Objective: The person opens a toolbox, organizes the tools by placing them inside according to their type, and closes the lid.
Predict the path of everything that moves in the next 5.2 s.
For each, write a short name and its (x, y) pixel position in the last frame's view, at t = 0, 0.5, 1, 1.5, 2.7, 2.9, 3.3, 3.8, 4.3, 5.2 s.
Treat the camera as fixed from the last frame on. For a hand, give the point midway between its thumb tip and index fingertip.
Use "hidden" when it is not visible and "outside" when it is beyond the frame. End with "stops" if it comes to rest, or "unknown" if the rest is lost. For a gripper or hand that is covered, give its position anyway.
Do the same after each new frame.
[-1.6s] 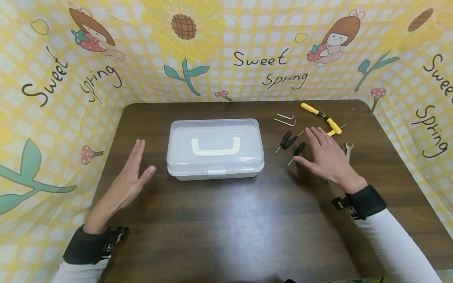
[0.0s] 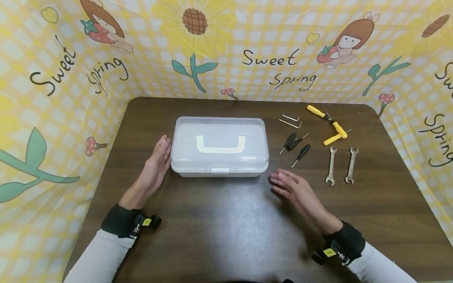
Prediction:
left hand: (159, 138) (164, 135) (165, 134) (166, 133) (172, 133) (173, 134) unknown
right hand: (270, 171) (244, 180) (230, 176) (221, 176) (217, 169) (217, 170) (217, 170) (217, 170) (216, 172) (214, 178)

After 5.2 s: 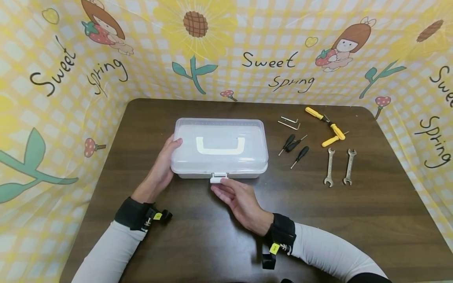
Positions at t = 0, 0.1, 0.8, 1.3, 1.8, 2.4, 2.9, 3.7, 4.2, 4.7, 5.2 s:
right hand: (213, 179) (213, 179) (214, 181) (231, 181) (258, 172) (257, 154) (250, 156) (247, 156) (248, 151) (249, 140) (250, 129)

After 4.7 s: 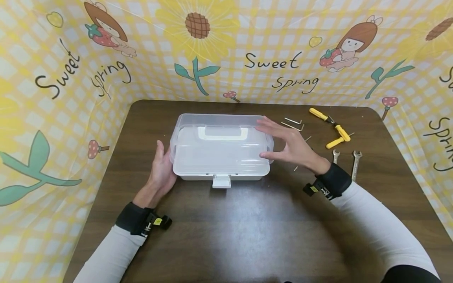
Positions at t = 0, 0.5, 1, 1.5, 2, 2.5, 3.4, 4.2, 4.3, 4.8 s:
white plastic toolbox with clear lid: (222, 147) (222, 145) (222, 145) (222, 144) (222, 141) (222, 137) stops
right hand: (251, 142) (252, 131) (253, 125) (253, 115) (254, 104) (252, 85) (250, 78) (250, 83) (250, 84) (251, 88)

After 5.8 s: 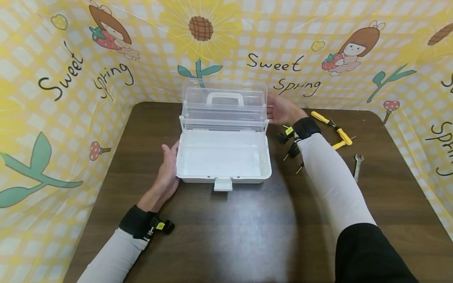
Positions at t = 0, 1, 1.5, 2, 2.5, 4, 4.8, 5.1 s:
right hand: (251, 97) (250, 107) (250, 110) (250, 110) (251, 111) (260, 106) (274, 104) (278, 105)

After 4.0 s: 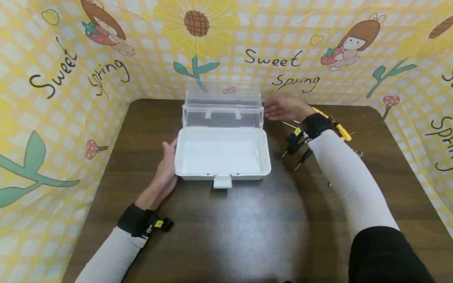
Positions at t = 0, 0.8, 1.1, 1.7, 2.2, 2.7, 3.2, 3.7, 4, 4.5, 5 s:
small silver hex key: hidden (293, 120) (293, 120) (293, 120) (293, 120) (290, 121) (290, 121) (291, 120) (292, 118) (295, 105) (285, 94)
right hand: (258, 102) (272, 101) (276, 102) (284, 114) (285, 120) (284, 122) (286, 123) (287, 123) (287, 120) (290, 108) (281, 95)

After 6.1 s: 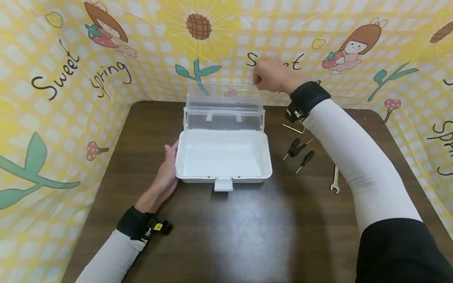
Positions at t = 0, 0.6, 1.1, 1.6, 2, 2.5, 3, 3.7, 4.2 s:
small silver hex key: (251, 84) (242, 92) stops
right hand: (250, 85) (240, 92) (240, 94) (240, 94) (239, 93) (245, 85) (270, 81) (287, 97) (293, 110)

